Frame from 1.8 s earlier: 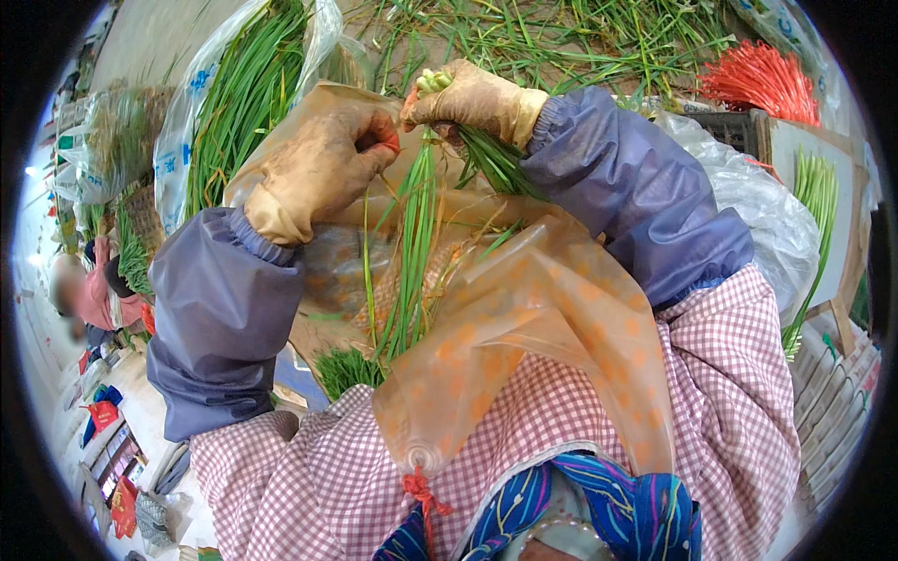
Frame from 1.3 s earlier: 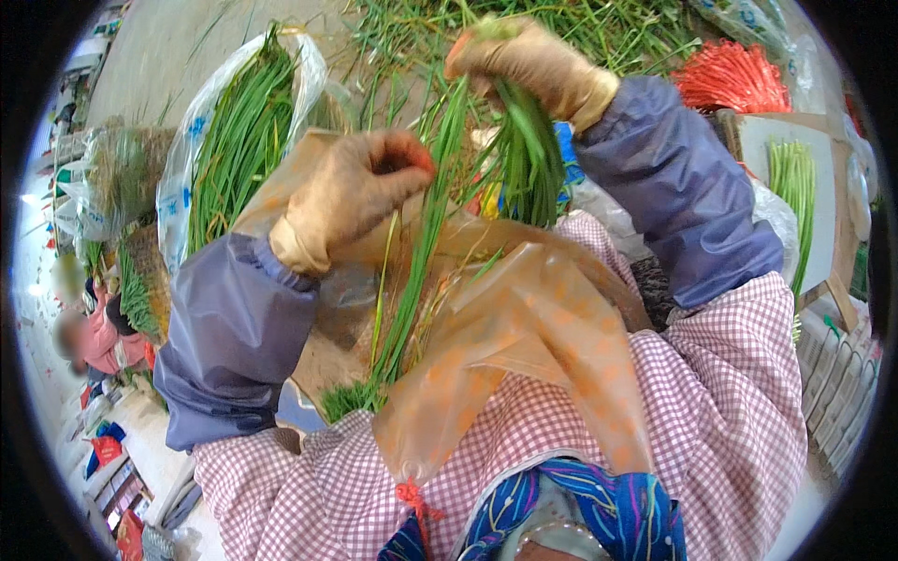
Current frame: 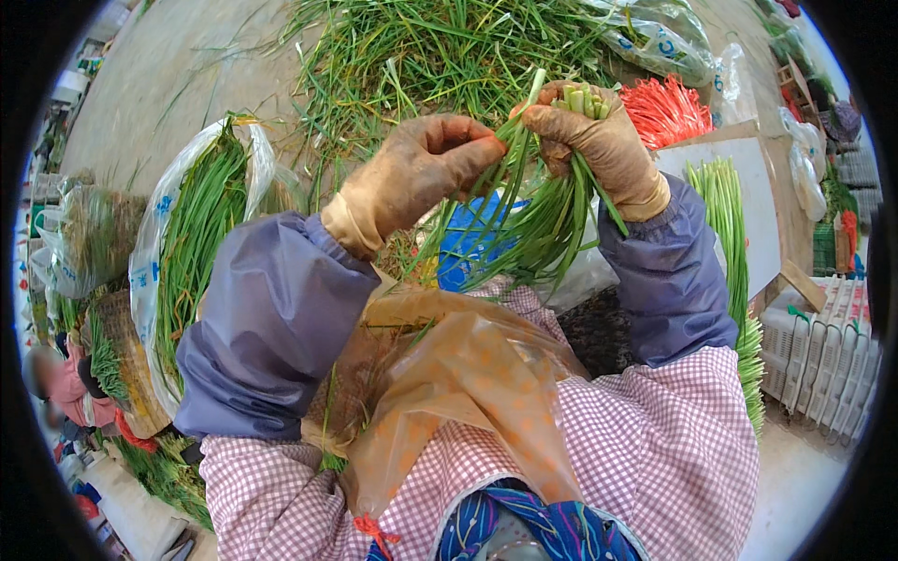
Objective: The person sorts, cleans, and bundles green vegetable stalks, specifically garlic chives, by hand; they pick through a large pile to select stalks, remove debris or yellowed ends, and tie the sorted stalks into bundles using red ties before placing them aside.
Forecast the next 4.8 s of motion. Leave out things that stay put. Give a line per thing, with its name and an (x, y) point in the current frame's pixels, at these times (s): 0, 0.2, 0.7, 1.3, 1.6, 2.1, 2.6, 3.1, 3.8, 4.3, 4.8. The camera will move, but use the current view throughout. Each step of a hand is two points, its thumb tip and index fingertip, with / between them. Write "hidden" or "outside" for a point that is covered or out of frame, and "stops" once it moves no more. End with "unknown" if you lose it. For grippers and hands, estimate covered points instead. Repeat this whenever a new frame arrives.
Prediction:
bunch of cleaned garlic chives: (558, 203) (561, 202) (600, 173) (574, 195) (562, 188) (576, 170) (555, 188) (556, 214) (554, 194) (543, 188) (454, 164)
single garlic chive stalk: (502, 175) (506, 160) (562, 128) hidden hidden hidden hidden hidden hidden hidden hidden
left hand: (496, 152)/(496, 154) (488, 149)/(485, 150) (401, 184)/(396, 151) (585, 137)/(584, 129) (529, 97)/(521, 82) (558, 186)/(553, 172) (525, 153)/(523, 146) (512, 69)/(517, 58) (400, 294)/(403, 266) (376, 122)/(368, 76) (565, 100)/(538, 31)
right hand: (524, 113)/(527, 117) (542, 99)/(543, 108) (648, 72)/(632, 67) (623, 76)/(611, 50) (625, 68)/(615, 80) (623, 72)/(611, 95) (596, 84)/(586, 98) (558, 122)/(529, 108) (564, 118)/(545, 82) (549, 109)/(529, 74) outside

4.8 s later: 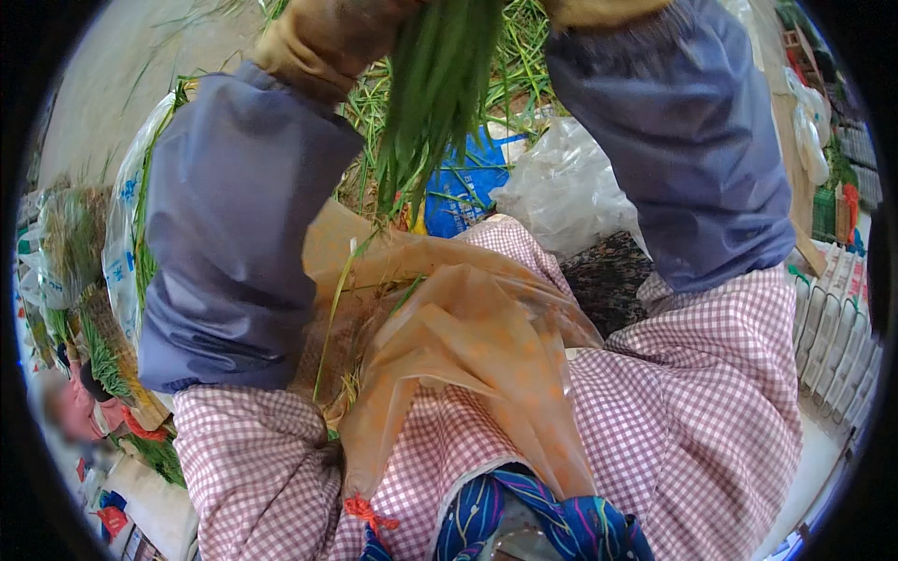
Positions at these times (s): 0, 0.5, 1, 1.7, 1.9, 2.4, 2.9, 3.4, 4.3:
bunch of cleaned garlic chives: (438, 84) (293, 46) (349, 45) (420, 19) (611, 65) hidden hidden hidden hidden
bunch of unsorted garlic chives: hidden hidden hidden hidden hidden hidden hidden (184, 331) (143, 319)

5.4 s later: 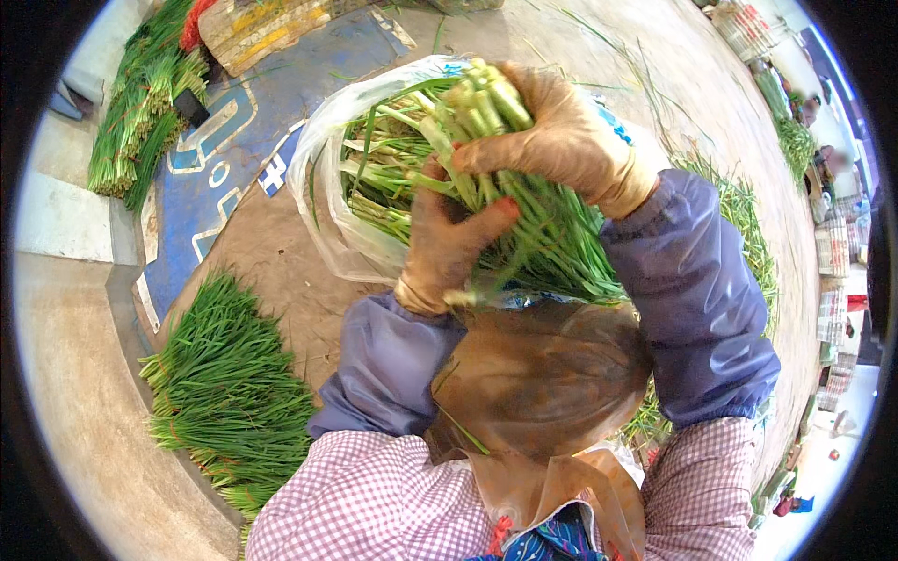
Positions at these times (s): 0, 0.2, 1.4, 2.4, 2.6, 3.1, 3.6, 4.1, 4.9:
bunch of unsorted garlic chives: (526, 189) (558, 178) (762, 380) (645, 419) (635, 412) (624, 396) (626, 392) (635, 400) (639, 403)
small bunch of selected garlic chives: hidden hidden hidden hidden hidden (640, 433) (669, 463) (669, 441) (668, 446)
left hand: (519, 207)/(486, 157) (476, 186)/(454, 153) unknown
right hand: (461, 163)/(451, 91) (532, 128)/(522, 77) unknown

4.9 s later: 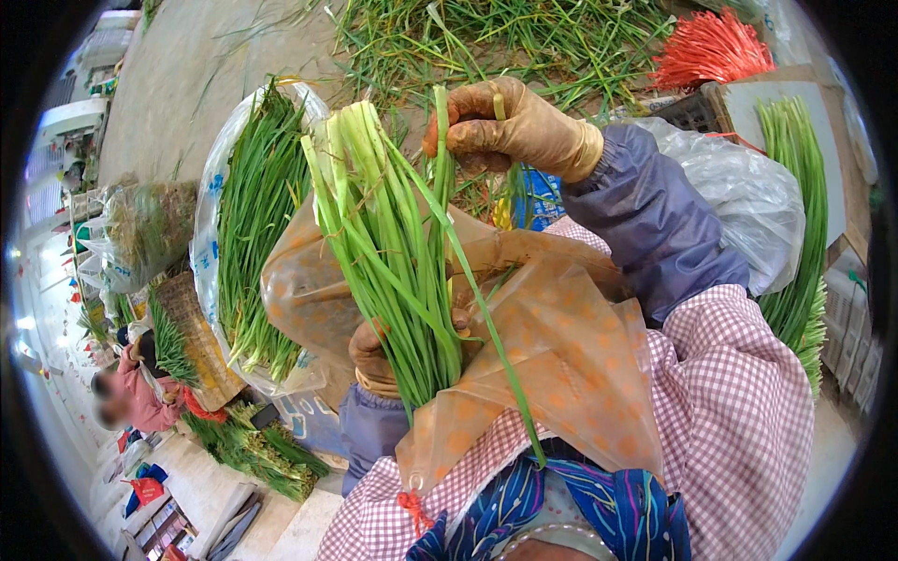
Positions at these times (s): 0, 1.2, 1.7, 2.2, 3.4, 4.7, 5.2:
bunch of unsorted garlic chives: (390, 252) (402, 243) (405, 242) (405, 244) (387, 252) (407, 252) (413, 249)
small bunch of selected garlic chives: (512, 182) (585, 104) (543, 192) (612, 168) (620, 60) (575, 77) (537, 169)
left hand: (362, 329)/(420, 265) (393, 325)/(423, 270) (379, 320)/(432, 282) (382, 324)/(430, 275) (360, 321)/(406, 278) (422, 316)/(414, 267) (423, 311)/(412, 267)
right hand: (451, 140)/(435, 150) outside (434, 150)/(432, 146) (514, 3)/outside outside (553, 18)/(552, 14) (486, 72)/(484, 96)

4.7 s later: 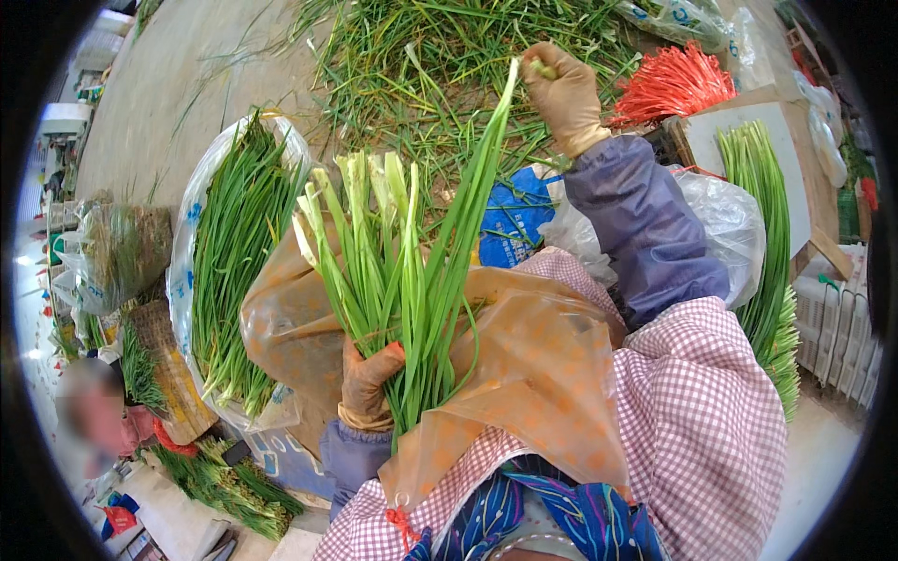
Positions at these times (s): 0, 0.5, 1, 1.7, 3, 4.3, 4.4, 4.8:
small bunch of selected garlic chives: (547, 119) (509, 208) (500, 112) (529, 114) hidden (474, 215) (496, 166) (488, 136)
left hand: (401, 350)/(392, 303) (402, 345)/(390, 302) (403, 345)/(386, 300) (376, 335)/(381, 292) (344, 325)/(376, 287) (345, 323)/(380, 289) (348, 322)/(387, 290) (363, 317)/(399, 285)
right hand: (531, 63)/(529, 58) (464, 114)/(460, 137) (572, 20)/(555, 17) (584, 9)/(569, 12) outside (410, 130)/(409, 147) (486, 58)/(477, 64) (427, 210)/(393, 188)

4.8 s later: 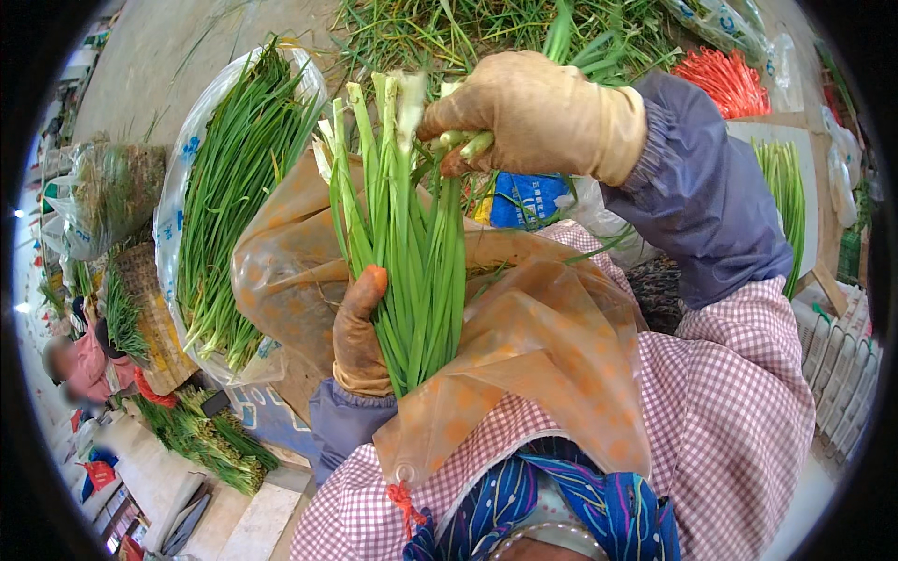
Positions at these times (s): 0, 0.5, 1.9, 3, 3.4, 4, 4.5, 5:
bunch of unsorted garlic chives: (403, 236) (407, 236) (389, 244) (389, 242) (399, 240) (389, 240) stops
small bunch of selected garlic chives: (540, 91) (632, 131) (506, 181) (494, 190) (553, 148) (516, 162) (584, 110) (491, 166)
left hand: (375, 273)/(415, 240) (370, 281)/(404, 248) (374, 281)/(405, 240) (376, 280)/(409, 242) (389, 280)/(405, 242) (379, 275)/(408, 239) (352, 269)/(402, 239) (348, 270)/(411, 243)
right hand: (461, 160)/(426, 132) outside (463, 86)/(455, 102) (414, 146)/(412, 140) (518, 28)/(519, 23) (513, 39)/(488, 54) outside (447, 63)/(443, 52)

